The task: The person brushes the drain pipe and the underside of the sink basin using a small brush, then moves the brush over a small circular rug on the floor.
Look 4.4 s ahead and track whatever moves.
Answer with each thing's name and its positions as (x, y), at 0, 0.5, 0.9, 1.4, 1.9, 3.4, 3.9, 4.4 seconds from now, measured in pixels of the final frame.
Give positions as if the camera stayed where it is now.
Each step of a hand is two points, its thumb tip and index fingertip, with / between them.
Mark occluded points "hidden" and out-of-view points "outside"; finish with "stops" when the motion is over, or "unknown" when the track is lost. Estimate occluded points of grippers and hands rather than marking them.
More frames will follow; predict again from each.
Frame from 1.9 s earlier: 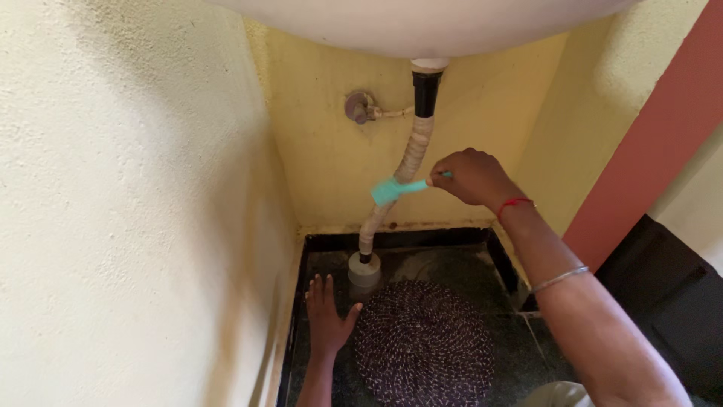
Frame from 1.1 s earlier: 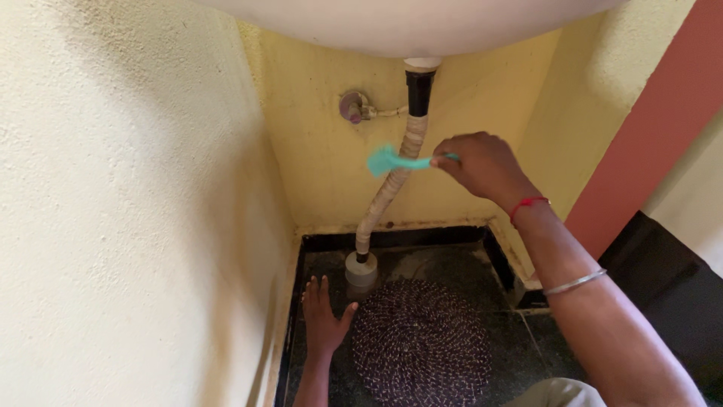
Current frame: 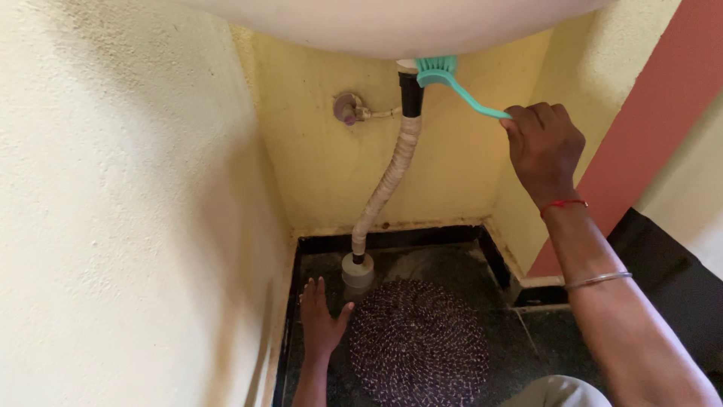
teal scrub brush: (463, 93) (459, 98) (425, 99) (414, 100) (429, 101) (454, 104) (387, 95) (413, 98)
right hand: (502, 117)/(510, 117) (494, 126)/(505, 124) (462, 130)/(471, 127) (456, 128)/(466, 125) (469, 128)/(479, 127) (493, 132)/(496, 138) (431, 122)/(442, 126) (455, 119)/(466, 125)

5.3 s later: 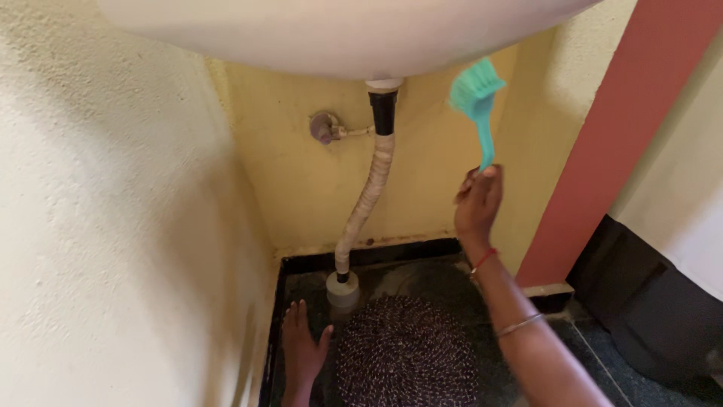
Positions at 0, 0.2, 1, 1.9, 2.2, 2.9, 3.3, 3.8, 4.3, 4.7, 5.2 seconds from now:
teal scrub brush: (483, 124) (500, 117) (491, 108) (471, 117) (497, 111) (535, 116) (552, 145) (375, 158) (328, 130) (323, 132) (347, 131)
left hand: (330, 324)/(299, 300) (329, 323)/(299, 302) (327, 330)/(298, 308) (313, 345)/(286, 321) (306, 340)/(277, 315) (307, 350)/(282, 326) (315, 332)/(288, 309) (307, 321)/(279, 300) (311, 319)/(279, 297) stops
right hand: (493, 166)/(477, 175) (489, 165)/(461, 173) (489, 140)/(465, 120) (474, 148)/(436, 138) (499, 139)/(461, 130) (538, 149)/(496, 144) (556, 172)/(516, 166) (385, 197)/(391, 186) (365, 162)/(370, 155) (355, 166)/(364, 163) (383, 169)/(387, 157)

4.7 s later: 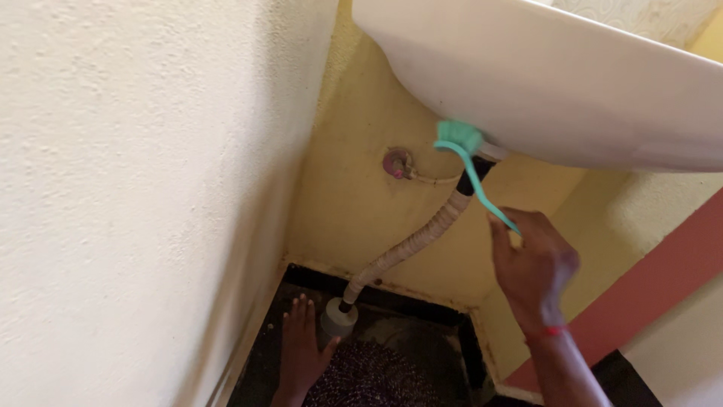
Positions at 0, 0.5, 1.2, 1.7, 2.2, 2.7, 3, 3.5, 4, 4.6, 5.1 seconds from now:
teal scrub brush: (474, 179) (489, 185) (455, 177) (445, 167) (454, 171) (496, 192) (451, 167) (462, 169) (470, 175) (457, 171) (475, 180)
right hand: (493, 215)/(501, 216) (511, 227)/(517, 218) (473, 213)/(481, 210) (464, 206)/(472, 204) (473, 212)/(484, 208) (512, 230)/(525, 231) (473, 203)/(482, 202) (485, 205)/(495, 203) (493, 212)/(505, 209) (478, 206)/(489, 202) (493, 218)/(506, 218)

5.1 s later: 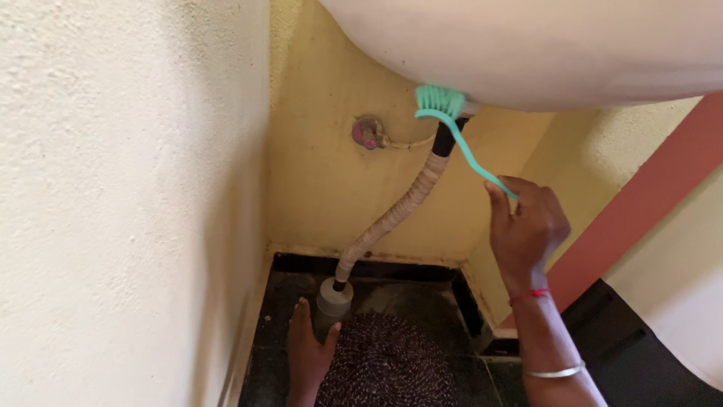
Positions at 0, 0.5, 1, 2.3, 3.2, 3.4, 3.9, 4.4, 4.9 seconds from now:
teal scrub brush: (462, 142) (442, 135) (403, 110) (526, 199) (461, 154) (465, 151) (446, 155) (442, 153) (440, 151)
left hand: (337, 321)/(304, 299) (338, 322)/(303, 299) (342, 324)/(308, 297) (347, 338)/(310, 307) (330, 338)/(295, 313) stops
right hand: (486, 182)/(500, 181) (465, 175)/(478, 172) (433, 147)/(445, 144) (538, 240)/(546, 249) (478, 188)/(477, 182) (463, 184)/(454, 179) (429, 187)/(412, 190) (424, 185)/(410, 187) (423, 183)/(408, 192)

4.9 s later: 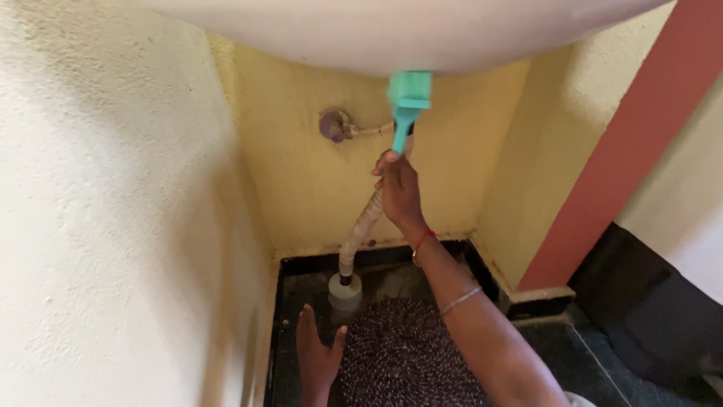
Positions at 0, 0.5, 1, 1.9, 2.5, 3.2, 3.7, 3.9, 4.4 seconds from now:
teal scrub brush: (403, 121) (394, 123) (393, 127) (417, 126) stops
right hand: (392, 158)/(381, 169) (388, 161)/(380, 179) (390, 164)/(382, 182) (399, 164)/(390, 184) stops

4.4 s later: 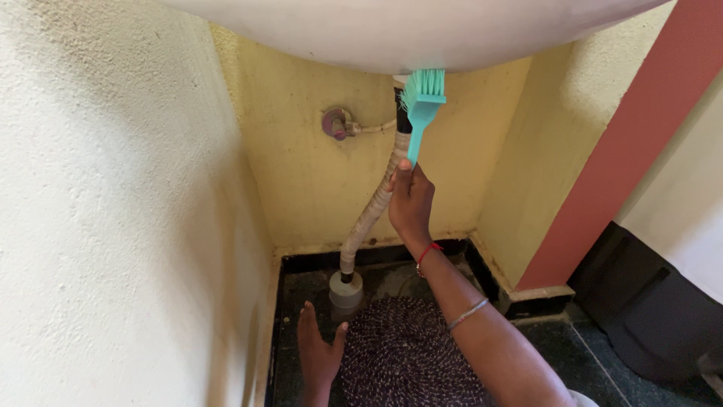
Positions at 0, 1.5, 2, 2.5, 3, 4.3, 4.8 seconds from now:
teal scrub brush: (419, 122) (425, 119) (405, 130) (407, 130) (421, 118) (392, 128) (423, 110)
right hand: (404, 160)/(395, 183) (406, 157)/(394, 177) (392, 166)/(386, 187) (390, 167)/(380, 187) (400, 164)/(387, 185) (392, 170)/(383, 191) (380, 138)/(377, 166)

